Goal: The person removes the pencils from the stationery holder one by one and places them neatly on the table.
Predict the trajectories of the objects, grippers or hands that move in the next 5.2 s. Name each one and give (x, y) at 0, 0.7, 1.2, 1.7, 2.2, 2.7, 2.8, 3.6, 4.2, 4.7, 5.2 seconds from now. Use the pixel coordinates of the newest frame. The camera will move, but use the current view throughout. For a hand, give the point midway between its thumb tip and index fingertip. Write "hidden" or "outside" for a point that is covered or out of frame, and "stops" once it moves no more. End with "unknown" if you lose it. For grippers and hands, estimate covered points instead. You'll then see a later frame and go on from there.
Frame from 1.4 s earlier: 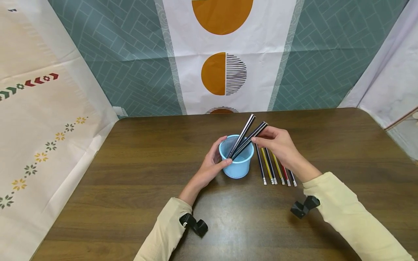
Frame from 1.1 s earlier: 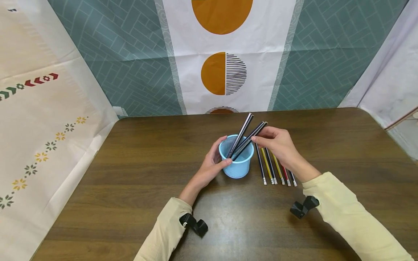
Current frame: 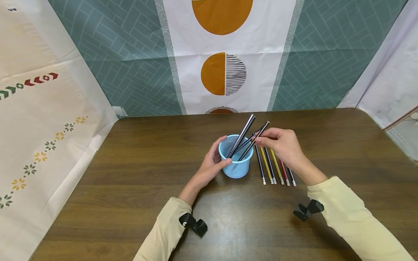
black striped pencil: (253, 141) (258, 137) (258, 133) (259, 126) (261, 122) (267, 126) (268, 129) (279, 136) (283, 144) (286, 147) (290, 151)
right hand: (254, 139) (260, 135) (261, 127) (261, 118) (264, 112) (264, 112) (265, 114) (275, 117) (278, 124) (280, 128) (283, 133)

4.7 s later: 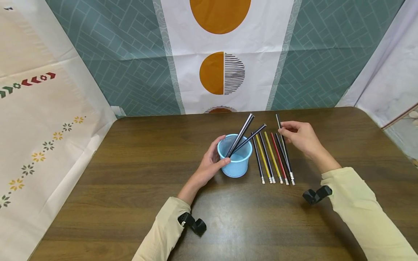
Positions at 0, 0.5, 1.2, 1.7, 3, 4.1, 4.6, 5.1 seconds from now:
black striped pencil: (285, 146) (288, 150) (291, 155) (292, 157) (293, 162) stops
right hand: (279, 127) (282, 132) (284, 138) (285, 141) (280, 137) (248, 138) stops

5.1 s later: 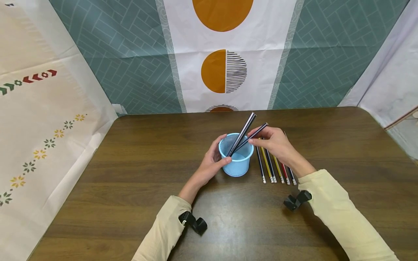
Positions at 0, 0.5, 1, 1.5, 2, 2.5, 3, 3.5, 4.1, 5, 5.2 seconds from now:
blue striped pencil: (250, 138) (250, 138) (252, 137) (252, 135) (251, 133) (253, 130) (259, 122) (265, 118) (274, 124) (287, 133) (287, 136)
right hand: (248, 138) (248, 137) (249, 135) (251, 133) (250, 131) (251, 124) (260, 111) (264, 106) (270, 108) (281, 117) (282, 119)

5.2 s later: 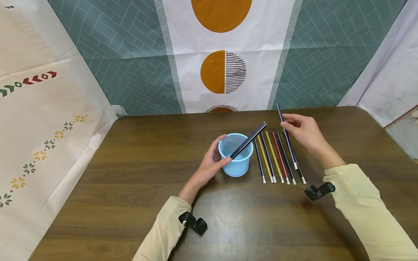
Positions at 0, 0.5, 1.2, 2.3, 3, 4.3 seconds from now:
blue striped pencil: (287, 136) (292, 141) (300, 149) (299, 155) (298, 158) (298, 158)
right hand: (281, 119) (286, 125) (292, 133) (292, 141) (292, 141) (276, 136)

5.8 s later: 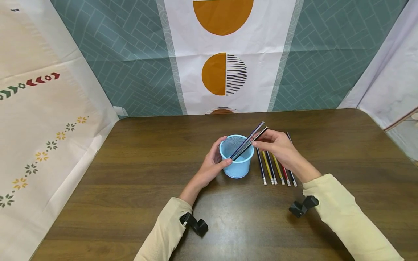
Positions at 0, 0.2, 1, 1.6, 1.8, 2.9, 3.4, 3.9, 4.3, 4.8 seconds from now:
black striped pencil: (250, 144) (250, 144) (255, 139) (253, 136) (253, 135) (264, 120) (272, 122) (284, 124) (290, 129) (296, 137)
right hand: (251, 141) (250, 141) (252, 138) (250, 132) (251, 130) (262, 111) (268, 112) (279, 110) (284, 113) (288, 119)

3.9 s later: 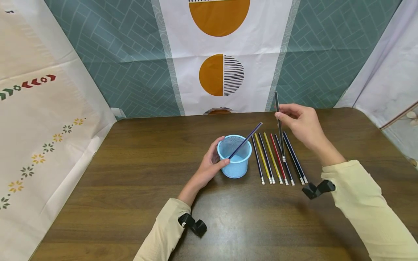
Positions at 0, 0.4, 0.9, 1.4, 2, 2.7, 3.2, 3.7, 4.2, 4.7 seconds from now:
black striped pencil: (280, 126) (286, 131) (292, 138) (299, 147) (303, 156) (304, 158) (304, 161) stops
right hand: (275, 111) (281, 113) (285, 120) (290, 130) (294, 140) (295, 142) (295, 142) (298, 140) (292, 136) (279, 134)

